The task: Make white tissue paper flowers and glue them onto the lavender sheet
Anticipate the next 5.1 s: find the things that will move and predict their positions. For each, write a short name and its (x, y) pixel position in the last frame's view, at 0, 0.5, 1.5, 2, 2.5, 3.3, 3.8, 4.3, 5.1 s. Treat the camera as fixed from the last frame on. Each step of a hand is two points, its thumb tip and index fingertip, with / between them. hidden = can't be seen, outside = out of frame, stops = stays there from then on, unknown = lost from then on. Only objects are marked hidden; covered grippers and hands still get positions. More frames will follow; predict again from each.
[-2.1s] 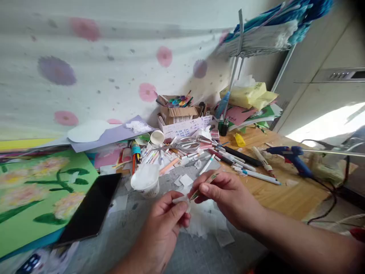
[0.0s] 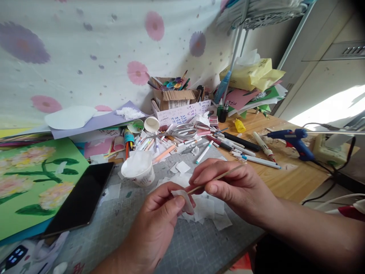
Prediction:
flat wooden stick with green print: (210, 181) (215, 180) (217, 181) (216, 180) (209, 189) (206, 185) (206, 185) (205, 184) (215, 182)
layered white tissue square: (184, 200) (185, 204) (185, 205) (186, 197) (184, 197) (183, 198) (184, 198) (183, 197) (192, 199)
left hand: (184, 196)/(186, 199) (184, 201)/(189, 206) (187, 201)/(189, 202) (180, 192)/(174, 203) (186, 197)/(185, 203) (187, 198)/(185, 205) (185, 195)/(184, 200) (184, 195)/(183, 200) (191, 203)/(184, 217)
right hand: (206, 190)/(196, 190) (206, 193)/(197, 192) (203, 195)/(196, 198) (202, 195)/(196, 198) (198, 200)/(191, 202) (202, 191)/(192, 193) (201, 192)/(192, 192) (200, 192)/(190, 193) (210, 184)/(205, 192)

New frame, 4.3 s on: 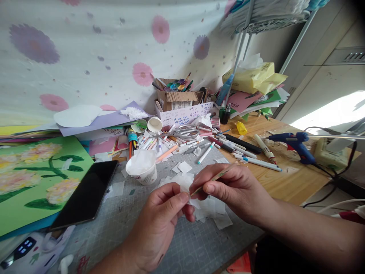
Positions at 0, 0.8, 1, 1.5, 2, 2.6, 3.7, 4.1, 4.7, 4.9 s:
flat wooden stick with green print: (209, 182) (218, 180) (217, 187) (223, 193) (221, 179) (209, 181) (223, 196) (249, 193) (282, 225) (250, 204)
layered white tissue square: (186, 194) (195, 197) (195, 201) (195, 206) (194, 199) (189, 195) (198, 199) (197, 198) (206, 205) (213, 211)
left hand: (187, 193)/(187, 197) (194, 201)/(187, 213) (194, 204)/(182, 211) (188, 201)/(195, 211) (189, 198)/(189, 207) (187, 194)/(185, 200) (192, 207)/(194, 215) (193, 202)/(191, 211) (198, 211)/(199, 216) (201, 219)/(206, 223)
right hand: (204, 189)/(194, 190) (213, 182)/(208, 190) (214, 189)/(209, 194) (210, 203)/(202, 207) (211, 185)/(207, 194) (201, 186)/(198, 192) (213, 205)/(209, 207) (243, 199)/(235, 201) (278, 237)/(259, 235) (242, 211)/(236, 223)

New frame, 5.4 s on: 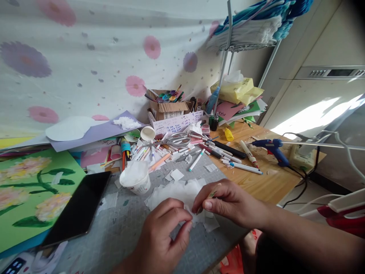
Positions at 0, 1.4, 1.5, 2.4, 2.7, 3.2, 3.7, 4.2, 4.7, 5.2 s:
flat wooden stick with green print: (210, 198) (200, 175) (199, 175) (188, 189) (192, 184) (194, 181) (196, 183) (197, 188) stops
layered white tissue square: (189, 212) (169, 196) (168, 195) (170, 205) (174, 197) (175, 198) (176, 201) (177, 207) stops
left hand: (186, 222)/(192, 227) (173, 194)/(165, 190) (174, 193)/(168, 189) (181, 210)/(178, 213) (176, 200)/(183, 204) (177, 205)/(178, 210) (180, 208)/(180, 215) (183, 212)/(181, 220) (185, 216)/(182, 224) (187, 215)/(184, 223)
right hand: (202, 207)/(196, 216) (198, 178)/(192, 183) (196, 179)/(190, 181) (184, 196)/(177, 195) (188, 191)/(184, 191) (192, 188)/(185, 188) (191, 193)/(185, 193) (191, 200)/(186, 201) (193, 199)/(188, 200) (193, 200)/(189, 201)

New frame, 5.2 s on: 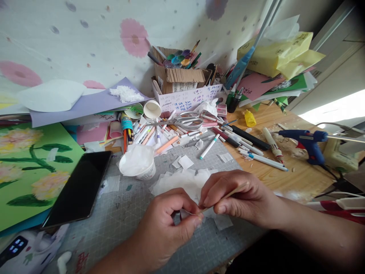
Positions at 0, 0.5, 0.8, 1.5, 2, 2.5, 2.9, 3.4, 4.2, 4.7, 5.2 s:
flat wooden stick with green print: (222, 198) (223, 197) (223, 197) (224, 199) (226, 187) (219, 194) (235, 178) (232, 186) (237, 149) (202, 155) (196, 154)
layered white tissue square: (192, 212) (192, 213) (192, 212) (194, 208) (196, 200) (193, 204) (192, 198) hidden hidden hidden hidden
left hand: (200, 216)/(196, 225) (199, 216)/(195, 225) (199, 216)/(196, 223) (202, 216)/(197, 216) (182, 197)/(177, 196) (189, 202)/(187, 211) (186, 199)/(180, 209) (175, 183)/(169, 176) (187, 205)/(189, 208) unknown
right hand: (216, 213)/(210, 213) (217, 212)/(211, 215) (216, 214)/(211, 217) (218, 214)/(215, 219) (217, 201)/(212, 206) (212, 206)/(207, 206) (230, 184)/(228, 187) (224, 196)/(221, 199) (228, 154)/(226, 157) (198, 160)/(200, 164) (193, 157)/(191, 162)

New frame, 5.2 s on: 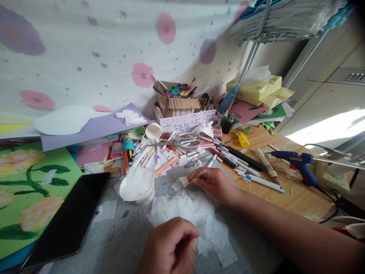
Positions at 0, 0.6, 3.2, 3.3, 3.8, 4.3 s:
flat wooden stick with green print: (197, 176) (218, 198) (244, 223) (240, 227) (219, 218) (223, 213)
thick white tissue square: (184, 181) (194, 215) (214, 242) (207, 242) (192, 241) hidden
left hand: (191, 237)/(197, 242) (193, 229)/(188, 207) unknown
right hand: (194, 179)/(192, 184) (212, 199)/(211, 206) (242, 233)/(229, 232) (238, 236)/(225, 234) (214, 227)/(208, 231) (215, 219)/(212, 227)

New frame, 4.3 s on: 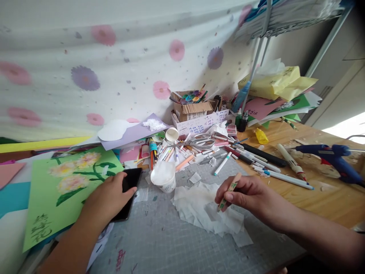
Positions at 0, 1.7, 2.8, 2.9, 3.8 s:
flat wooden stick with green print: (229, 193) (230, 191) (237, 193) stops
right hand: (222, 196)/(221, 204) (223, 195)/(222, 202) (230, 197)/(229, 206) stops

